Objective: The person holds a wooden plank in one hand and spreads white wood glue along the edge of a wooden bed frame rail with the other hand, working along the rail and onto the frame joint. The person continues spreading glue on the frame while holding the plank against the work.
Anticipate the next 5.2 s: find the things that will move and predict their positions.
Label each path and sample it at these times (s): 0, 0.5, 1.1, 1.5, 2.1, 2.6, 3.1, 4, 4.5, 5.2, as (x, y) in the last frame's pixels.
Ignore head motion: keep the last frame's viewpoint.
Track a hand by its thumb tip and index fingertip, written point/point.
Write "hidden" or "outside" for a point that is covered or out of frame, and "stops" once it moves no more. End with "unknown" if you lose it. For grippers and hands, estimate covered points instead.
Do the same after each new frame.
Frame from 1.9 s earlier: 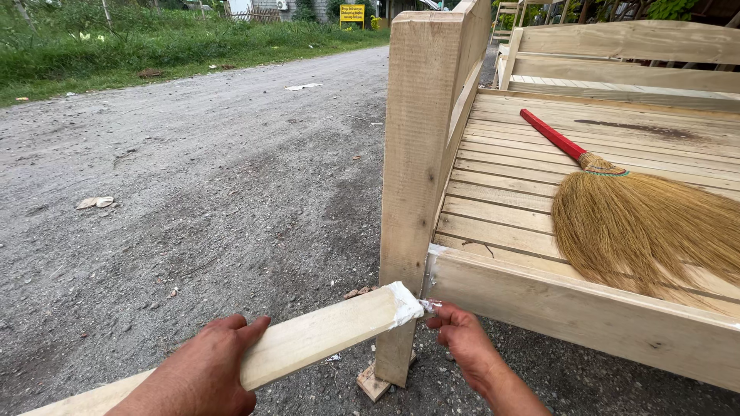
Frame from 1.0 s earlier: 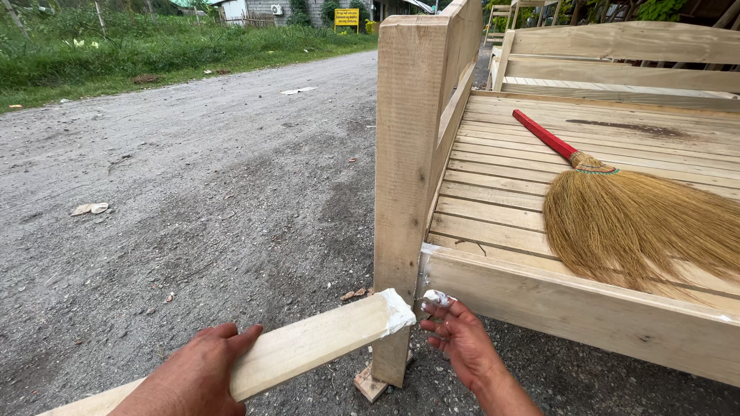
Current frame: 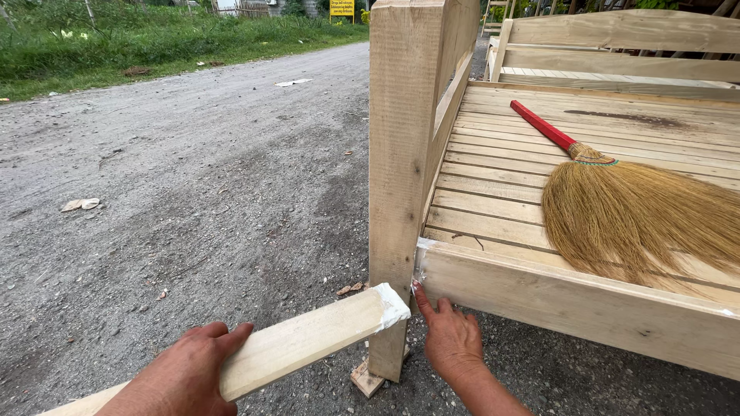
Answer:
pale wooden plank with glue-coated tip: (250, 361) (245, 363) (234, 362) (235, 361) (241, 363) (242, 362) (245, 363) (250, 376) stops
left hand: (229, 404)/(253, 331) (222, 409)/(246, 333) (220, 408)/(233, 329) (213, 406)/(232, 328) (218, 405)/(244, 329) (220, 404)/(246, 327) (219, 403)/(247, 333) outside/(252, 342) outside/(248, 345) outside/(252, 342)
right hand: (440, 335)/(417, 286) (440, 348)/(416, 301) (421, 334)/(419, 285) (421, 340)/(412, 306) (425, 337)/(419, 282) (425, 345)/(417, 301) (431, 348)/(415, 314) (428, 343)/(409, 312) (429, 328)/(423, 296) (432, 343)/(418, 295)

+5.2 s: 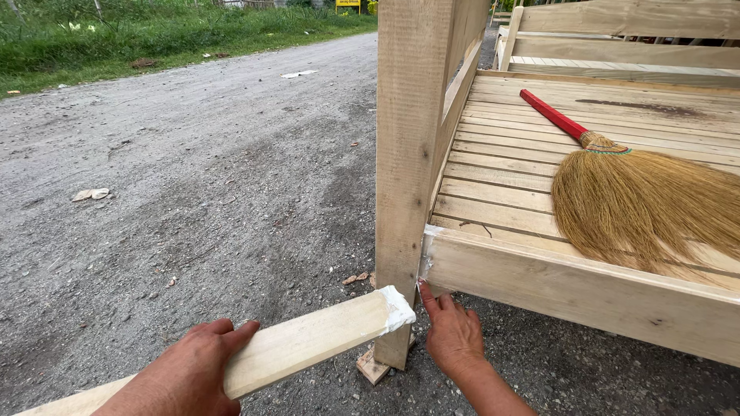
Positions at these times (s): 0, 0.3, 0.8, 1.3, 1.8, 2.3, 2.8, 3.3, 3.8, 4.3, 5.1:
pale wooden plank with glue-coated tip: (253, 358) (256, 358) (255, 356) (256, 355) (258, 353) (257, 338) (240, 336) stops
left hand: (229, 400)/(259, 324) (231, 398)/(260, 324) (232, 396)/(260, 325) (235, 395)/(264, 320) (233, 395)/(261, 319) (239, 382)/(259, 305) (224, 383)/(244, 305) (221, 383)/(241, 304) (223, 380)/(244, 303) (222, 385)/(239, 305) (216, 387)/(241, 306)
right hand: (438, 331)/(424, 282) (438, 339)/(422, 287) (443, 345)/(419, 298) (446, 354)/(419, 307) (448, 337)/(436, 300) (444, 275)/(442, 233) (438, 275)/(440, 229) (442, 253)/(443, 232) (441, 267)/(440, 224) (443, 269)/(436, 236) (435, 258)/(442, 226)

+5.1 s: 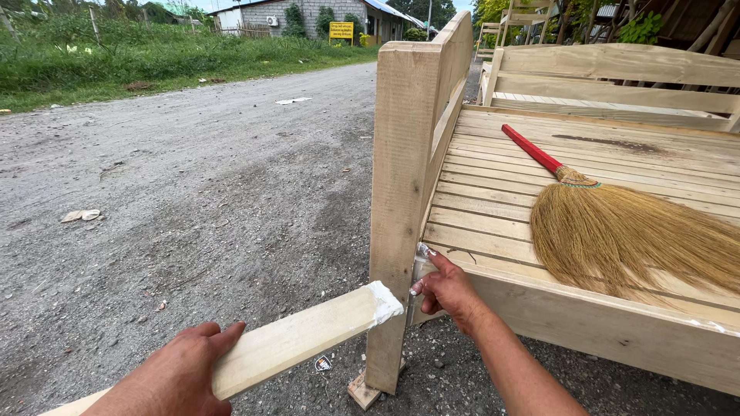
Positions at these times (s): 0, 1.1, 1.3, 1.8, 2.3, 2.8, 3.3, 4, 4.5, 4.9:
pale wooden plank with glue-coated tip: (240, 359) (252, 363) (250, 361) (248, 360) (243, 364) (233, 369) (239, 373) (259, 351) (274, 338) (288, 319)
left hand: (221, 407)/(244, 331) (233, 404)/(254, 334) (237, 401)/(256, 328) (225, 401)/(248, 333) (230, 410)/(248, 341) (221, 415)/(234, 341) outside/(240, 347) (254, 378)/(256, 326) (268, 365)/(274, 315) (286, 344)/(289, 299)
right hand: (423, 284)/(429, 254) (434, 345)/(413, 308) (422, 346)/(414, 335) (411, 339)/(406, 324) (425, 319)/(424, 302) (428, 319)/(418, 311) (425, 319)/(423, 321) (444, 281)/(436, 282) (463, 267)/(458, 249) (452, 254)/(436, 246)

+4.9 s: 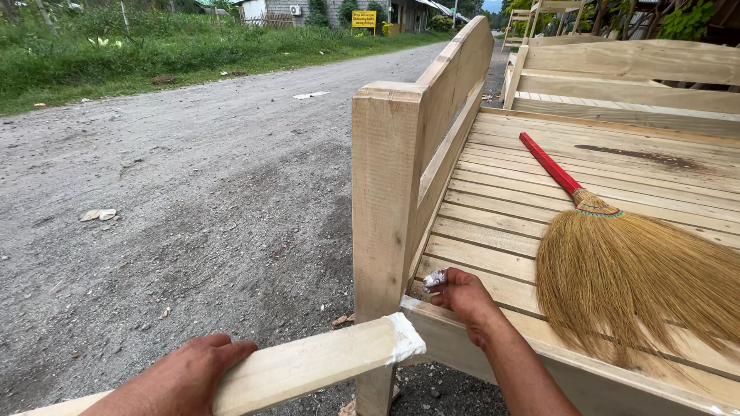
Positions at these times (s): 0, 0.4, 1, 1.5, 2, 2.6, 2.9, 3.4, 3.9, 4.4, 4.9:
pale wooden plank with glue-coated tip: (247, 380) (275, 347) (276, 367) (247, 380) (234, 366) (244, 358) (243, 348) (237, 353) (214, 347) (221, 352) (214, 355)
left hand: (239, 413)/(254, 354) (264, 366)/(281, 323) (269, 407)/(277, 345) (239, 407)/(244, 355) (219, 384)/(237, 340) (223, 382)/(251, 335) (228, 387)/(258, 326) (221, 387)/(252, 329) (199, 364)/(223, 322) (204, 366)/(228, 329) (196, 388)/(225, 340)
right hand: (442, 295)/(426, 284) (435, 301)/(420, 293) (424, 295)/(414, 297) (413, 288)/(404, 287) (406, 283)/(400, 289) (421, 296)/(418, 299) (456, 324)/(433, 307) (450, 348)/(418, 338) (444, 304)/(435, 289) (438, 306)/(430, 287) (423, 378)/(379, 342)

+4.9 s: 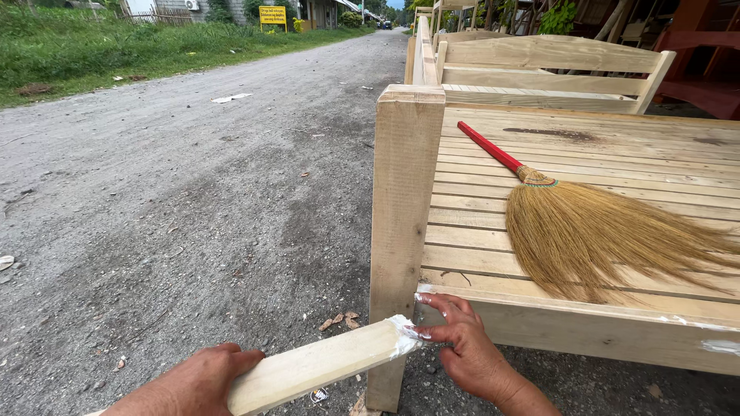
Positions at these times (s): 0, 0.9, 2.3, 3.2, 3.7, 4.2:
pale wooden plank with glue-coated tip: (258, 382) (228, 394) (261, 412) (270, 413) (282, 401) (302, 380)
left hand: outside/(261, 365) outside/(231, 378) outside/(262, 392) outside/(268, 397) outside/(279, 388) (314, 411)/(305, 367)
right hand: (452, 354)/(406, 332) (449, 283)/(433, 275) (438, 286)/(423, 265) (429, 285)/(417, 272) (422, 290)/(417, 281) (425, 268)/(426, 277)

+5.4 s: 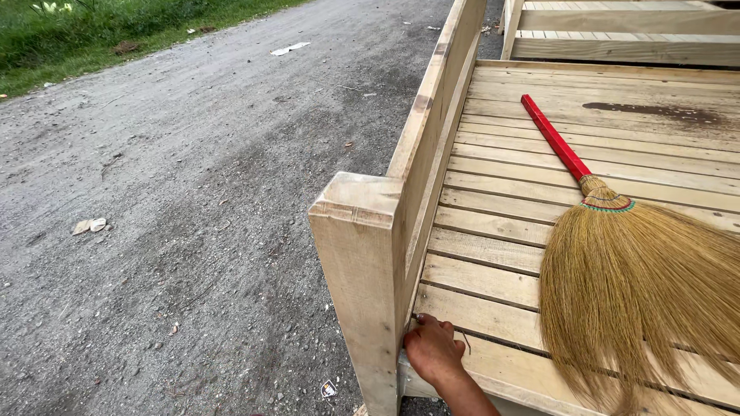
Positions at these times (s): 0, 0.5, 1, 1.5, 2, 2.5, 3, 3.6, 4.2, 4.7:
pale wooden plank with glue-coated tip: hidden hidden hidden outside (232, 287) (237, 229) (283, 120) (248, 129) (167, 130) (206, 194)
right hand: (412, 341)/(409, 341) (444, 340)/(431, 330) (601, 377)/(534, 338) (605, 287)/(538, 269) (533, 176)/(492, 182) (471, 136)/(437, 157) (435, 188)/(383, 194) (433, 231)/(369, 190) (448, 220)/(381, 191) (445, 214)/(383, 196)

